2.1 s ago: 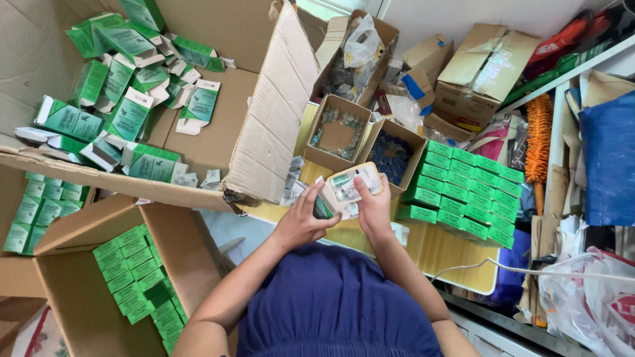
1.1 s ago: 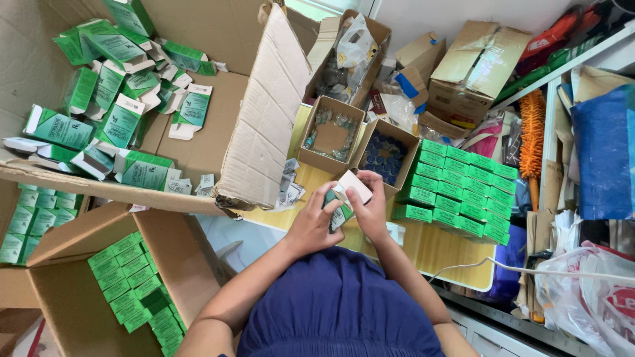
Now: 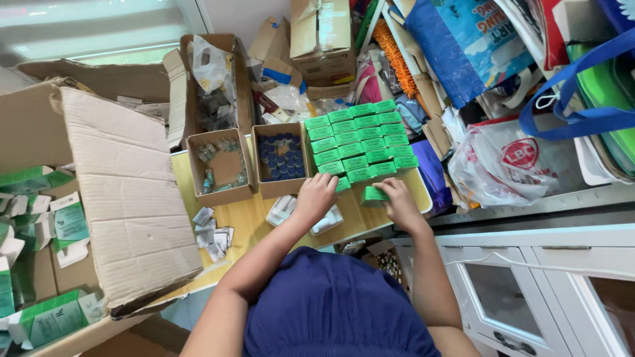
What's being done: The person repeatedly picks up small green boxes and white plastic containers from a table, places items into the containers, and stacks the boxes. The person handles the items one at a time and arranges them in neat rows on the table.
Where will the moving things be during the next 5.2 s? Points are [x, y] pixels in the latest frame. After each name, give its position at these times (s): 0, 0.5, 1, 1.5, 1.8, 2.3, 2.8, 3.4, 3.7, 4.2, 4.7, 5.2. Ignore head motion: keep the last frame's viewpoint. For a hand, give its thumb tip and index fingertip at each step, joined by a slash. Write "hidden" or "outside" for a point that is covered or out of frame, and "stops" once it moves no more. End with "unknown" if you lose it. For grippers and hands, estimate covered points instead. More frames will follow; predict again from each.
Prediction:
green medicine carton: [375, 195] [366, 185] stops
stack of white plastic trays: [282, 210] [282, 210] [281, 206] [265, 215] [268, 220] [271, 213] [275, 212] [270, 209] [268, 219] stops
cream plastic tray: hidden hidden hidden hidden hidden hidden hidden hidden [211, 238] [207, 261] [187, 234] [188, 209]
left hand: [334, 198]/[334, 183] [333, 188]/[334, 182] [284, 221]/[268, 207] [278, 233]/[247, 216] [278, 239]/[244, 219] [272, 238]/[236, 225] [259, 233]/[260, 231] [249, 235]/[247, 231] [171, 253]/[179, 237] [188, 266]/[197, 245] [163, 244]/[176, 217] [169, 216]/[168, 201]
right hand: [385, 202]/[375, 184] [371, 195]/[361, 183] [328, 205]/[323, 195] [282, 239]/[261, 212] [278, 242]/[260, 217] [279, 236]/[265, 207] [280, 224]/[272, 208] [268, 235]/[262, 206] [272, 240]/[258, 220] [251, 195]/[245, 190] [194, 155]/[187, 147] [208, 135]/[204, 131]

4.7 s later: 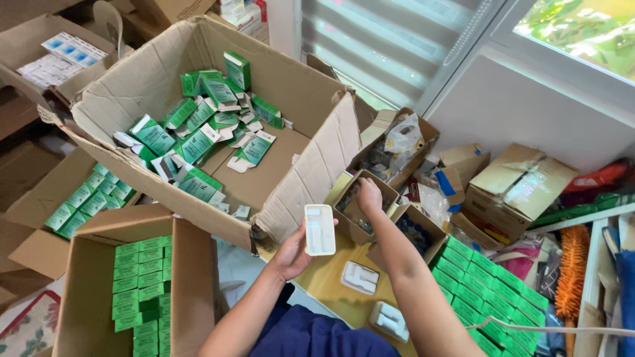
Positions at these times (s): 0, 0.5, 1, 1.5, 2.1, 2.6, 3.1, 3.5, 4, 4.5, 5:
cream plastic tray: [319, 229] [327, 214] [359, 239] [334, 238] [329, 236] [332, 237] [358, 243] [349, 240] [296, 213] [300, 225] [334, 235]
small glass ampoule: hidden [369, 189] [362, 245] [339, 246] [335, 243] [338, 243] [363, 253] [354, 247] [304, 216] [307, 229] [340, 234]
blue-capped glass vial: hidden hidden hidden hidden hidden [402, 223] [356, 241] [341, 243] [290, 218] [294, 229] [327, 235]
folded paper leaflet: hidden hidden hidden hidden hidden hidden hidden hidden hidden [326, 235] [355, 240]
left hand: [304, 220]/[324, 213] [315, 206]/[322, 197] [361, 229]/[368, 223] [341, 243]/[340, 222] [326, 224]/[333, 221] [328, 224]/[335, 221] [342, 219]/[370, 233] [346, 239]/[352, 228] [298, 226]/[296, 199] [301, 238]/[296, 211] [339, 240]/[335, 220]
right hand: [356, 185]/[358, 177] [386, 186]/[387, 182] [375, 232]/[373, 225] [394, 232]/[397, 224] [390, 230]/[394, 222] [409, 222]/[408, 212] [364, 228]/[372, 229] [362, 221]/[374, 231] [310, 248]/[314, 239] [330, 238]/[332, 236] [363, 242]/[366, 238]

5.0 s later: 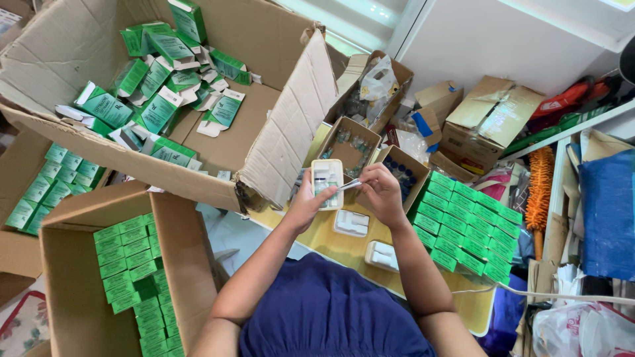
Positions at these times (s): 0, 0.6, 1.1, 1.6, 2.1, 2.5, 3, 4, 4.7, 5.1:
cream plastic tray: [327, 184] [334, 193] [330, 190] [328, 156] [361, 133] [386, 151] [377, 119] [460, 161] [480, 190] [476, 213]
blue-capped glass vial: [320, 186] [326, 195] [325, 198] hidden hidden hidden hidden [446, 167] [470, 196] [468, 220]
folded paper leaflet: [349, 185] [346, 188] [342, 191] [326, 170] [357, 139] [383, 157] [374, 125] [458, 171] [486, 202] [483, 222]
green medicine carton: [158, 111] [158, 111] [158, 111] [158, 111] [165, 96] [170, 85] [177, 71] [414, 157] [414, 215] [407, 236]
left hand: [333, 189]/[325, 171] [344, 200]/[334, 178] [315, 181]/[328, 176] [324, 149]/[327, 139] [202, 96]/[187, 89] [197, 115]/[186, 110] [177, 80]/[184, 87] [411, 155]/[386, 117] [412, 196]/[416, 165] [412, 221]/[420, 185]
right hand: [358, 186]/[360, 181] [346, 197]/[354, 175] [348, 190]/[353, 183] [328, 152]/[329, 134] [366, 133]/[369, 123] [392, 146]/[393, 141] [384, 115]/[383, 109] [471, 157]/[458, 130] [492, 191]/[469, 159] [489, 214]/[456, 191]

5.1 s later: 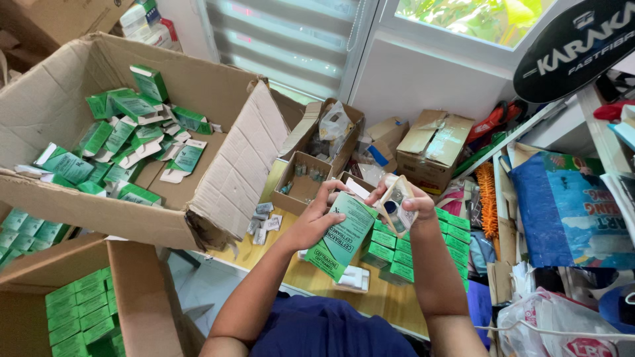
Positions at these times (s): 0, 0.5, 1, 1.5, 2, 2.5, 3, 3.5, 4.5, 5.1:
cream plastic tray: [399, 205] [405, 208] [390, 204] [361, 191] [365, 194] [359, 189] [352, 193] hidden hidden hidden
folded paper leaflet: [406, 212] [402, 212] [397, 212] [365, 201] [369, 204] [351, 194] [347, 199] hidden hidden hidden
green medicine carton: [341, 234] [343, 235] [339, 215] [327, 179] [314, 184] [328, 204] [335, 208] [352, 217] [425, 242] [447, 312]
left hand: [342, 219]/[345, 186] [337, 218]/[341, 188] [328, 197]/[330, 194] [333, 211]/[306, 180] [323, 206]/[317, 177] [329, 230]/[345, 213] [334, 231]/[354, 215] [353, 239]/[344, 196] [424, 265]/[425, 213] [401, 275]/[404, 264]
right hand: [408, 204]/[380, 190] [417, 209]/[392, 187] [399, 203]/[376, 184] [366, 187]/[349, 183] [367, 193]/[362, 177] [360, 183]/[372, 177] [347, 196]/[359, 187] [368, 209]/[380, 194] [438, 242]/[436, 235] [450, 322]/[453, 299]

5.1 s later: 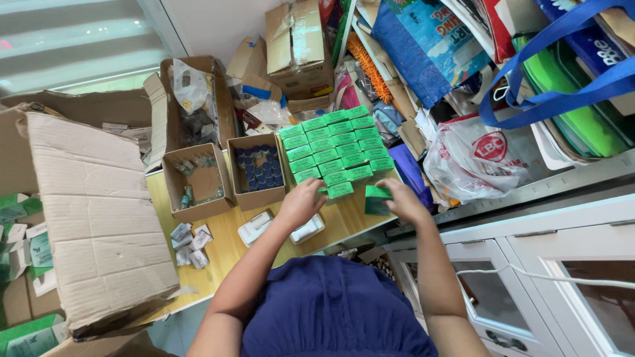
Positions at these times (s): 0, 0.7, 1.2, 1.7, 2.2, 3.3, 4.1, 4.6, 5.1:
stack of white plastic trays: [256, 228] [256, 228] [256, 228] [256, 228] [220, 226] [253, 222] stops
green medicine carton: [378, 198] [362, 182] [356, 186] [356, 186] [356, 186] [356, 186] hidden hidden hidden
white plastic tray: hidden hidden hidden hidden hidden [191, 254] [170, 251] [200, 220] [200, 241]
small glass ampoule: hidden hidden hidden hidden hidden hidden [168, 169] [201, 218] [210, 239]
left hand: [326, 199]/[324, 188] [332, 214]/[333, 206] [298, 214]/[292, 207] [195, 284]/[184, 278] [211, 243]/[208, 240] [180, 244]/[173, 251] [149, 254]/[166, 233] [179, 223]/[192, 205] [169, 248]/[186, 229]
right hand: [385, 203]/[377, 185] [366, 188]/[368, 177] [305, 169]/[304, 162] [228, 245]/[213, 240] [215, 247]/[192, 217] [218, 231]/[204, 216] [170, 162]/[169, 157] [196, 204]/[194, 197] [226, 161]/[221, 155]

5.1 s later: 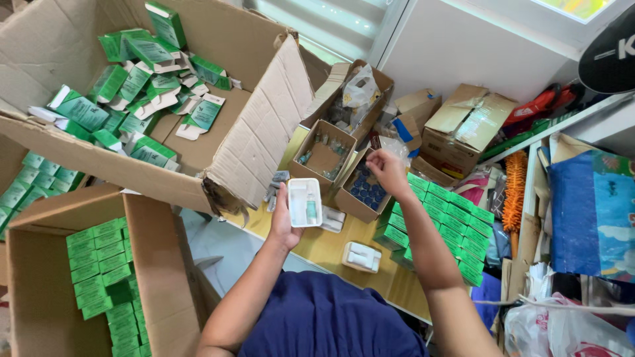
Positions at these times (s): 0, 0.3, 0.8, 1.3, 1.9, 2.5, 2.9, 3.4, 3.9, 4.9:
white plastic tray: [305, 202] [303, 205] [316, 207] [334, 216] [317, 180] [346, 160] [347, 185] [341, 184] [307, 177] [339, 169]
small glass ampoule: [312, 207] [309, 210] [323, 210] [342, 223] [346, 193] [350, 166] [351, 190] [346, 188] hidden hidden
blue-capped glass vial: hidden hidden [351, 186] [329, 224] [313, 187] [340, 166] [340, 189] [335, 189] hidden hidden
folded paper leaflet: hidden hidden hidden hidden hidden hidden [288, 193] [306, 198] [304, 185] [337, 170]
left hand: [285, 188]/[304, 186] [286, 191]/[303, 189] [302, 192]/[314, 188] [318, 198]/[335, 198] [319, 185]/[308, 165] [298, 218]/[300, 212] [284, 203]/[283, 192] [308, 193]/[302, 194] [310, 176]/[296, 168] [224, 120]/[203, 103]
right hand: [367, 167]/[368, 160] [368, 190]/[360, 183] [367, 189]/[362, 176] [331, 207]/[338, 202] [327, 183]/[321, 174] [349, 165]/[350, 162] [350, 189]/[353, 187] [346, 186]/[349, 181] [316, 180]/[312, 174] [341, 171]/[346, 169]

